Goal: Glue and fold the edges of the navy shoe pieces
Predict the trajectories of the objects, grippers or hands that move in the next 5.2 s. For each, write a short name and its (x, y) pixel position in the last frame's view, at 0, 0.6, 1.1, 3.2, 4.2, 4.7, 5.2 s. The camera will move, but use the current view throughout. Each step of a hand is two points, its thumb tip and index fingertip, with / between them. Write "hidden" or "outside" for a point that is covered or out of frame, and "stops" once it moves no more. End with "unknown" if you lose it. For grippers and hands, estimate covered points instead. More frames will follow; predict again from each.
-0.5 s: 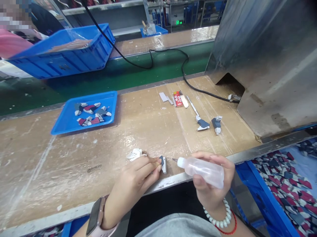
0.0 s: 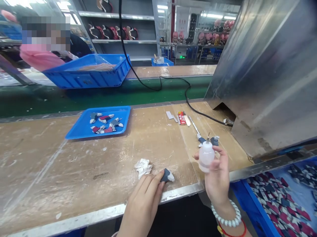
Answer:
translucent glue bottle: (206, 156) (191, 162) stops
navy and white shoe piece: (167, 176) (176, 226) outside outside (178, 232) outside outside
left hand: (162, 186)/(165, 174) outside/(168, 220) outside outside (183, 236)/(187, 232) outside outside
right hand: (214, 159)/(212, 151) outside/(177, 208) outside (185, 225)/outside (186, 222)/(175, 233) unknown

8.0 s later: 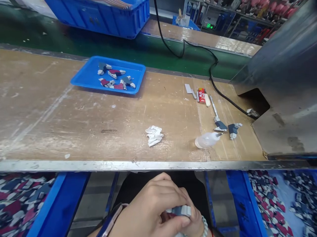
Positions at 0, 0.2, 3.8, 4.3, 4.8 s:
navy and white shoe piece: (233, 130) (233, 130) (224, 177) (190, 184) (184, 173)
left hand: (192, 223)/(196, 218) (191, 225)/(196, 221) (199, 192)/(197, 169) unknown

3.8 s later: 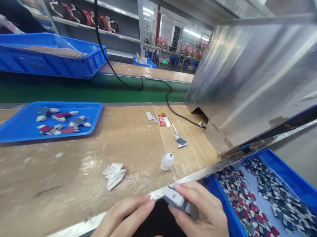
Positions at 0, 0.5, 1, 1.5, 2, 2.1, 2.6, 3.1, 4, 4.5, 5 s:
translucent glue bottle: (167, 161) (167, 161) (167, 161) (167, 163) (167, 169) (168, 168) (173, 159) (157, 169) (157, 171) (169, 177) (173, 182)
navy and white shoe piece: (176, 199) (137, 221) (138, 208) (126, 190) (129, 177) (129, 177) (131, 179) (132, 180) (131, 180) (138, 191) (141, 191)
right hand: (177, 203)/(177, 190) (141, 230)/(143, 212) (130, 236)/(139, 201) (164, 168)/(173, 153) (164, 182)/(171, 164) (167, 180)/(171, 164) (179, 162)/(176, 161) (160, 177)/(162, 173) (162, 177)/(165, 171) (170, 180)/(170, 175) (168, 188)/(171, 182)

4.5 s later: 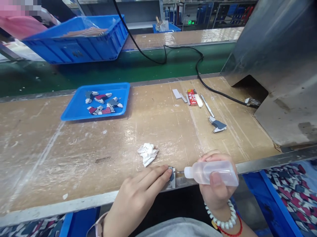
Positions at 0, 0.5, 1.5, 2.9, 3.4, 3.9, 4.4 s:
translucent glue bottle: (213, 173) (219, 182) (216, 181) (237, 159) (200, 155) stops
navy and white shoe piece: (171, 177) (173, 176) (173, 173) (171, 175) (169, 216) outside outside
left hand: (163, 182)/(171, 174) (170, 184)/(173, 175) (169, 178)/(172, 178) (160, 183)/(168, 172) outside/(165, 206) outside unknown
right hand: (209, 171)/(208, 165) (207, 180)/(210, 173) (201, 182)/(206, 173) (228, 154)/(231, 144) (236, 174)/(230, 158) outside outside

